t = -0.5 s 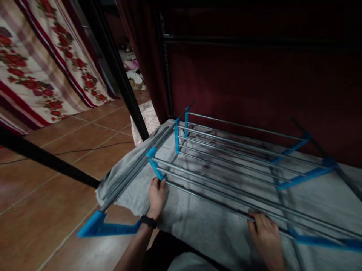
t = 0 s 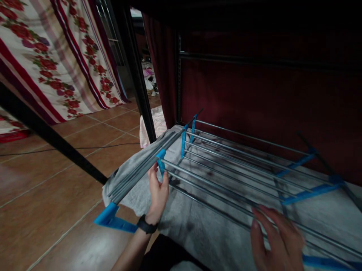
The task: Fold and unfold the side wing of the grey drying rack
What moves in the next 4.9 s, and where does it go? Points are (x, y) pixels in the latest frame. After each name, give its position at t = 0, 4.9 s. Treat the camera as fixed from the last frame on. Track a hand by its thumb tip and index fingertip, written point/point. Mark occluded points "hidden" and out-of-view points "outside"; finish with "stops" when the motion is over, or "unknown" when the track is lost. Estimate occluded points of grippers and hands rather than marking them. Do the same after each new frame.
grey metal rack with blue brackets: (233, 184) (226, 166)
grey metal rod: (221, 213) (210, 221)
right hand: (253, 224)/(252, 211) (289, 250)/(287, 253)

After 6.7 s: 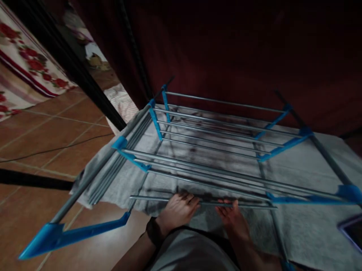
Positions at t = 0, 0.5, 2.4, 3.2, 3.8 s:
grey metal rod: (203, 202) (205, 199) (200, 192) (205, 185) (205, 184)
left hand: (198, 207)/(198, 203) (183, 200)/(183, 197) (179, 194)/(182, 189) (182, 182)/(183, 177) (169, 181)/(173, 174)

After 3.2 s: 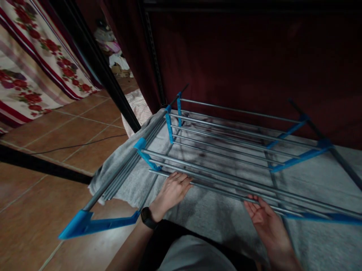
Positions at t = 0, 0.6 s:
left hand: (192, 185)/(193, 181) (180, 183)/(185, 176)

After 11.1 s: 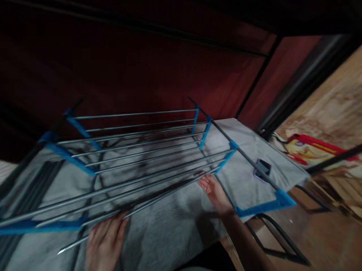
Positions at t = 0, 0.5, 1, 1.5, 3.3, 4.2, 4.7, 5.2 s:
grey metal rack with blue brackets: (150, 167) (150, 167) (150, 172) (150, 171) hidden (146, 173) (147, 173) (149, 177)
grey metal rod: (153, 202) (166, 194) (163, 195) (162, 196) (157, 196) (159, 196) (159, 195) (161, 198)
left hand: (126, 226)/(132, 215) (122, 219)/(129, 208) (28, 241)/(54, 233) (33, 227)/(64, 227) unknown
right hand: (208, 176)/(207, 176) (180, 189)/(180, 187) (180, 187)/(181, 186) (172, 196)/(172, 199) (78, 225)/(78, 227) (84, 222)/(78, 222) (79, 225)/(78, 224) (94, 219)/(84, 209)

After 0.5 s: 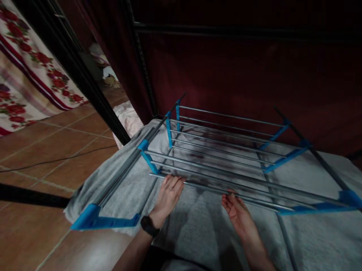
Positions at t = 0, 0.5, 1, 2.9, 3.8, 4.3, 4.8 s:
left hand: (181, 186)/(187, 182) (143, 165)/(150, 168) (145, 159)/(154, 168) unknown
right hand: (231, 196)/(229, 194) (232, 195)/(230, 193) (223, 197)/(219, 199) (159, 171)/(157, 172) (161, 172)/(157, 169) (159, 172)/(157, 170) (169, 174)/(166, 164)

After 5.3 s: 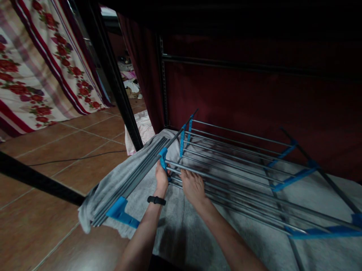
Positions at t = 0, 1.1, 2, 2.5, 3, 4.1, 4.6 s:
left hand: (161, 159)/(166, 167) (162, 159)/(166, 166) (162, 160)/(165, 165) (162, 160)/(166, 166) (156, 149)/(166, 159) (159, 149)/(165, 160) (158, 149)/(164, 161)
right hand: (182, 177)/(180, 171) (181, 177)/(180, 173) (181, 176)/(180, 173) (179, 178)/(177, 169) (190, 173)/(189, 168) stops

